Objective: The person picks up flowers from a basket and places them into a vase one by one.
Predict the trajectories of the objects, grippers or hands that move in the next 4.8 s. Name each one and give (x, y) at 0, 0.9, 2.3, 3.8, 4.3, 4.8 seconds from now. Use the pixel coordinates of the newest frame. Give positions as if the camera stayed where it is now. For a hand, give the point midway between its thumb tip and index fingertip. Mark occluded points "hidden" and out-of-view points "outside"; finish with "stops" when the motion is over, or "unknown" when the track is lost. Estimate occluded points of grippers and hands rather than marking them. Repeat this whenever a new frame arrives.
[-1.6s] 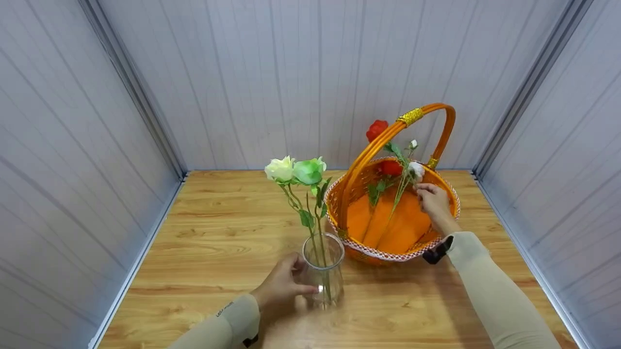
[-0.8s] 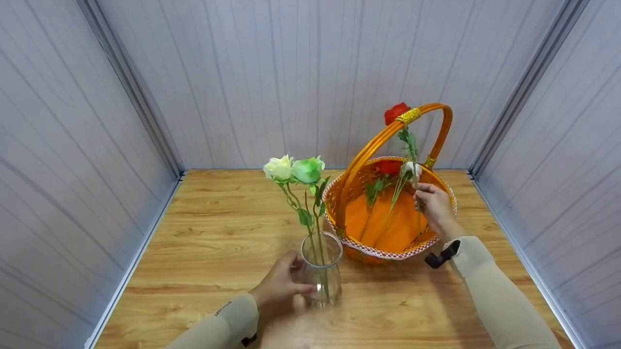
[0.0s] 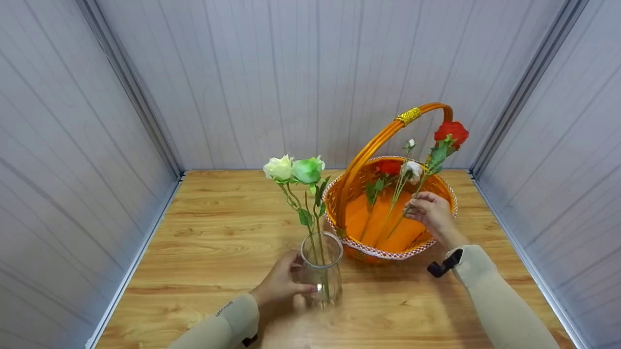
red rose: (451, 135) (461, 118) (413, 80) (331, 120) (323, 134) (330, 171)
right hand: (409, 197) (411, 195) (373, 189) (329, 223) (326, 232) (328, 239)

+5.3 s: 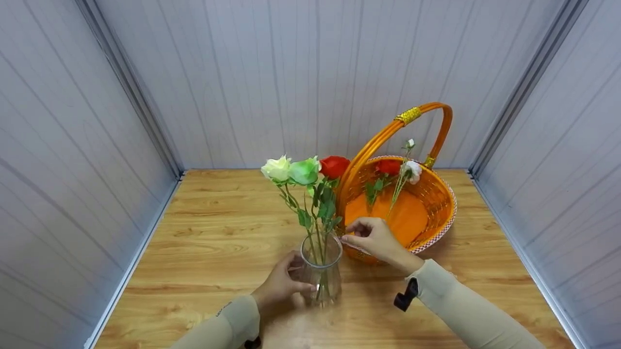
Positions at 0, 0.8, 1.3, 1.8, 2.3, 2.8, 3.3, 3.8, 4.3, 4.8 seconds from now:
right hand: (341, 234) (364, 224) (375, 219) (384, 215) (386, 210) (389, 206) (388, 207) (386, 212) (385, 212) (386, 206)

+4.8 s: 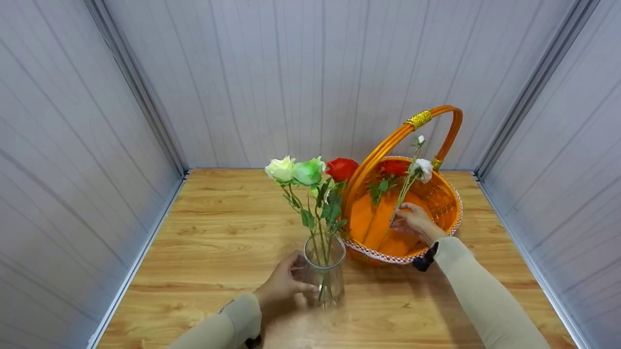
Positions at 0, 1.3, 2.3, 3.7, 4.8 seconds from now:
white flower with bud: (421, 171) (440, 161) (460, 151) (461, 132) (429, 118)
right hand: (391, 208) (401, 199) (415, 195) (408, 190) (373, 192)

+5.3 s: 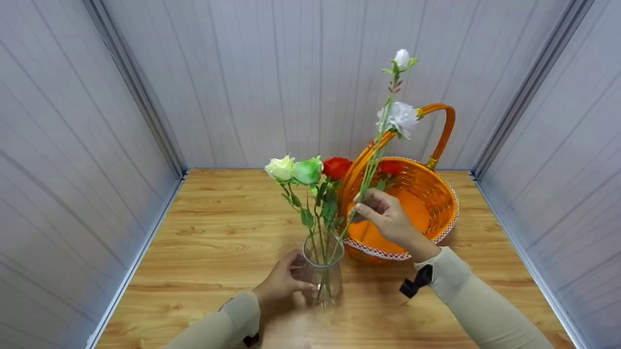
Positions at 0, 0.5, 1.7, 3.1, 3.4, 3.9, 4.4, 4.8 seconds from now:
white flower with bud: (397, 120) (362, 134) (344, 175) (332, 178) stops
right hand: (352, 204) (336, 216) (326, 233) (351, 226) (359, 221) (371, 209) (378, 200) (372, 200)

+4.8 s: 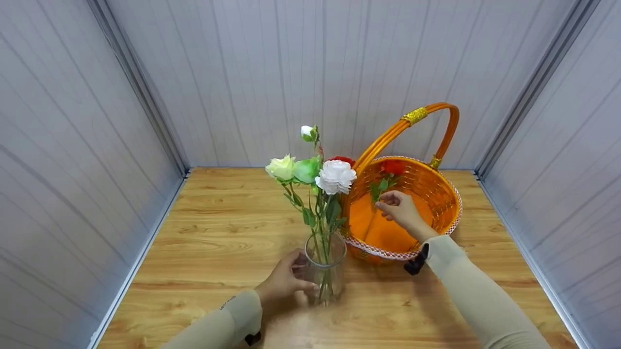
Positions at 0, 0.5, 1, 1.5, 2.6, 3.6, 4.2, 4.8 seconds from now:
red rose with broad leaves: (393, 168) (393, 168) (393, 168) (393, 168) (400, 163) (403, 158) (420, 143) (447, 135)
right hand: (375, 199) (370, 200) (364, 210) (361, 219) (365, 221) (372, 208) (380, 197) (393, 192)

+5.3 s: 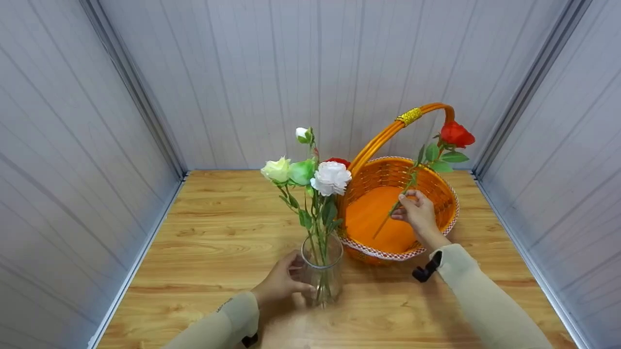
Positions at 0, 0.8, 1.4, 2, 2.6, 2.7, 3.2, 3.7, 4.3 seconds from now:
red rose with broad leaves: (456, 136) (468, 128) (477, 120) (467, 120) (442, 118) (441, 119) (403, 121) (369, 137) (332, 165)
right hand: (398, 193) (402, 190) (401, 187) (385, 191) (363, 198) (360, 198) (342, 210) (328, 224) (321, 237)

